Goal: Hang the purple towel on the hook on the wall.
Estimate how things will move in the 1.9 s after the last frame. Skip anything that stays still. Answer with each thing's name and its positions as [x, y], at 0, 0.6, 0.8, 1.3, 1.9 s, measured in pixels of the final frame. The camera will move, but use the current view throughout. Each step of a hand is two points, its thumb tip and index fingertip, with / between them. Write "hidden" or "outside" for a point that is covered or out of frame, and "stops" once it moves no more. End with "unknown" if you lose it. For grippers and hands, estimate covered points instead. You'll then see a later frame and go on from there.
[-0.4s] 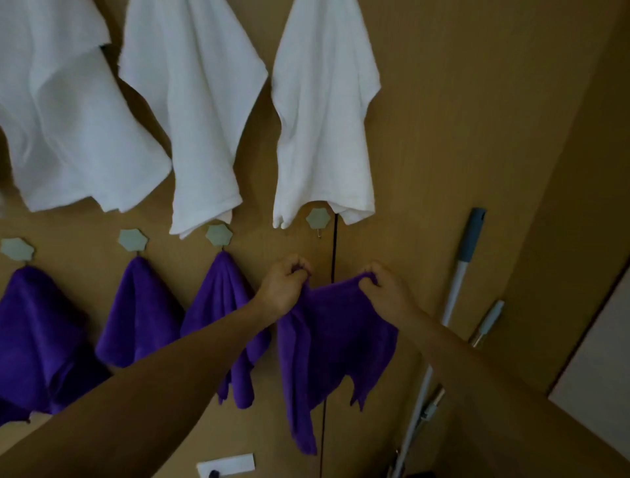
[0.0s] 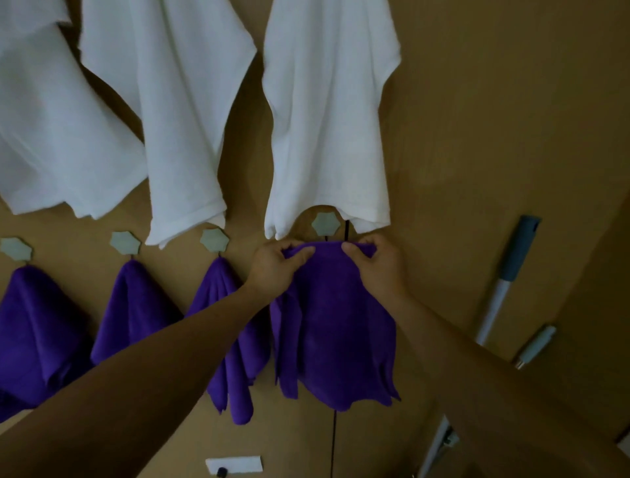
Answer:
purple towel: [335, 320] [335, 318] [330, 320] [325, 326] [322, 323]
left hand: [310, 247]/[312, 247] [314, 282]/[312, 293] [298, 288]/[289, 290] [320, 300]/[314, 267] [309, 349]/[290, 304]
right hand: [345, 243]/[354, 248] [335, 248]/[348, 257] [341, 269]/[350, 264] [328, 289]/[336, 259] [327, 330]/[340, 304]

